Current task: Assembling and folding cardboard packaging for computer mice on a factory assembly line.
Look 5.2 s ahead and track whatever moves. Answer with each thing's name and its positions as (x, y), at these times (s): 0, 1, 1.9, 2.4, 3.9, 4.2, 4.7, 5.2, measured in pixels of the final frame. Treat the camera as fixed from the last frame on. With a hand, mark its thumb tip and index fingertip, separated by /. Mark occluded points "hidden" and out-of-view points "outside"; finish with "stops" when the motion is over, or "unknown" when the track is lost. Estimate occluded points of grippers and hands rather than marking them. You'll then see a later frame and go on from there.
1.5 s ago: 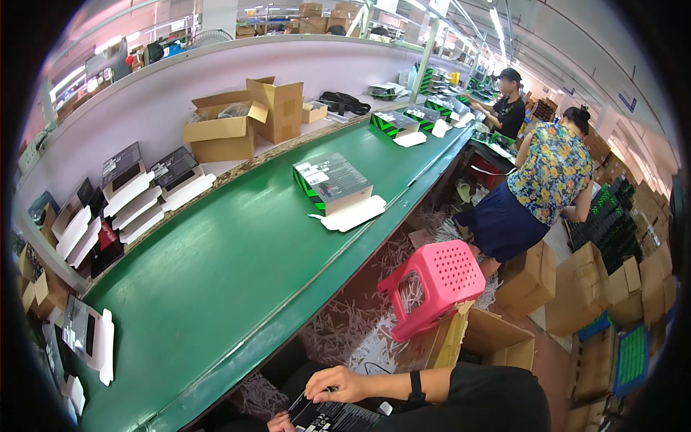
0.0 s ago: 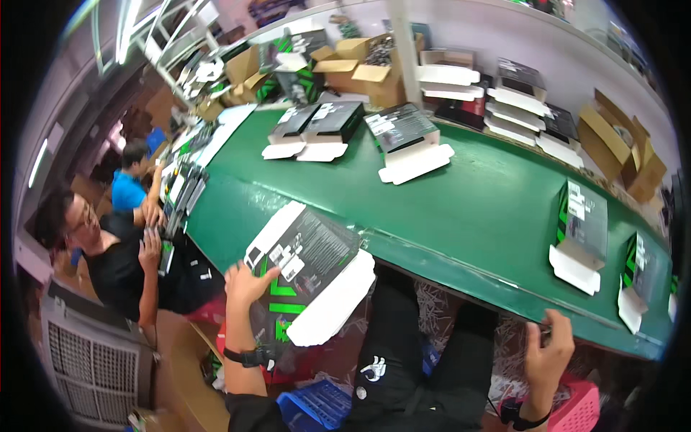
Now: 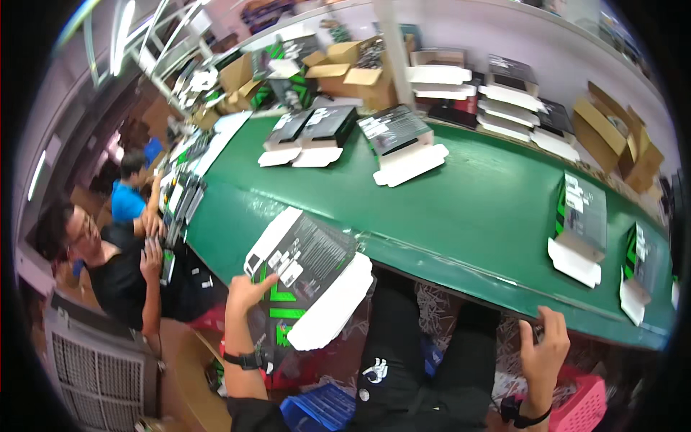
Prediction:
black and green mouse box: (304, 275) (430, 378) (446, 386) (432, 386) (450, 337) (460, 305) (384, 312) (368, 306)
left hand: (269, 282)/(253, 277) (436, 366)/(452, 354) (445, 369)/(459, 359) (455, 372)/(464, 363) (529, 308)/(515, 314) (546, 308)/(532, 310) (436, 306)/(423, 308) (420, 308)/(409, 311)
right hand: (525, 324)/(542, 309) (475, 359)/(483, 356) (480, 355)/(487, 348) (474, 366)/(485, 364) (480, 306)/(505, 304) (453, 349)/(479, 349) (504, 353)/(517, 348) (493, 312)/(506, 307)

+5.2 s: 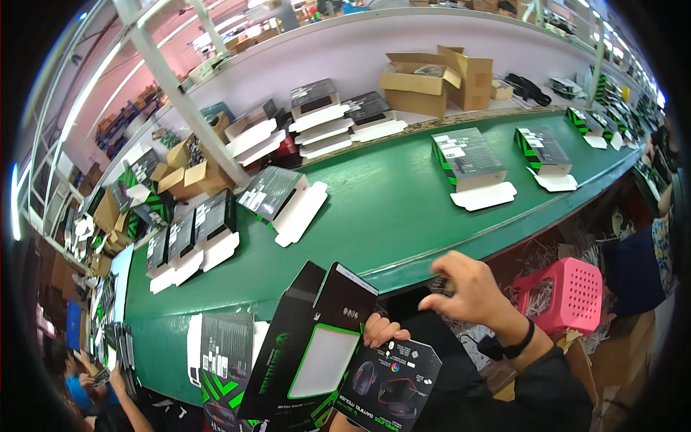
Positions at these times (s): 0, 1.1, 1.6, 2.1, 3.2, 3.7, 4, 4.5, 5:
black and green mouse box: (324, 356) (337, 353) (337, 357) (337, 358) (338, 349) (343, 351) (346, 352) (352, 354) (355, 357)
left hand: (368, 328)/(361, 337) (379, 334)/(377, 343) (376, 332)/(375, 343) (375, 332)/(373, 342) (388, 338)/(381, 346) unknown
right hand: (430, 286)/(438, 275) (387, 277)/(392, 272) (387, 274)/(391, 271) (387, 278)/(392, 273) (390, 301)/(407, 296) (422, 308)/(435, 312) (439, 302)/(450, 300) (412, 294)/(423, 288) (409, 312)/(421, 310)

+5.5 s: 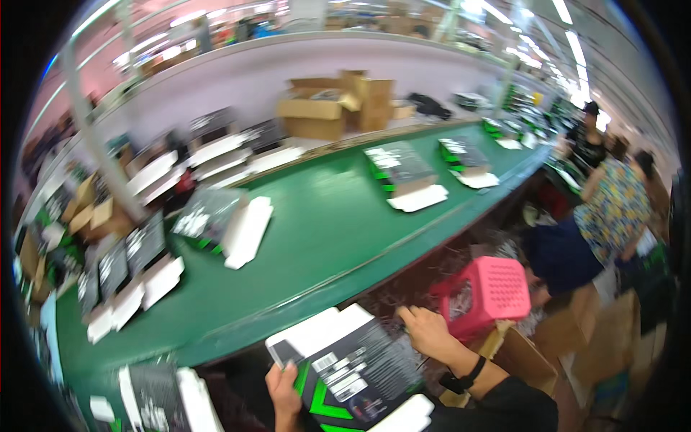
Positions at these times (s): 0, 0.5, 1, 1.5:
black and green mouse box: (348, 373) (350, 348) (296, 345) (318, 357)
left hand: (293, 365)/(299, 354) (312, 374)/(281, 354) (300, 394)/(295, 385) (298, 402)/(309, 401)
right hand: (411, 328)/(406, 316) (340, 380)/(346, 361) (313, 367)/(318, 344) (346, 377)/(336, 374)

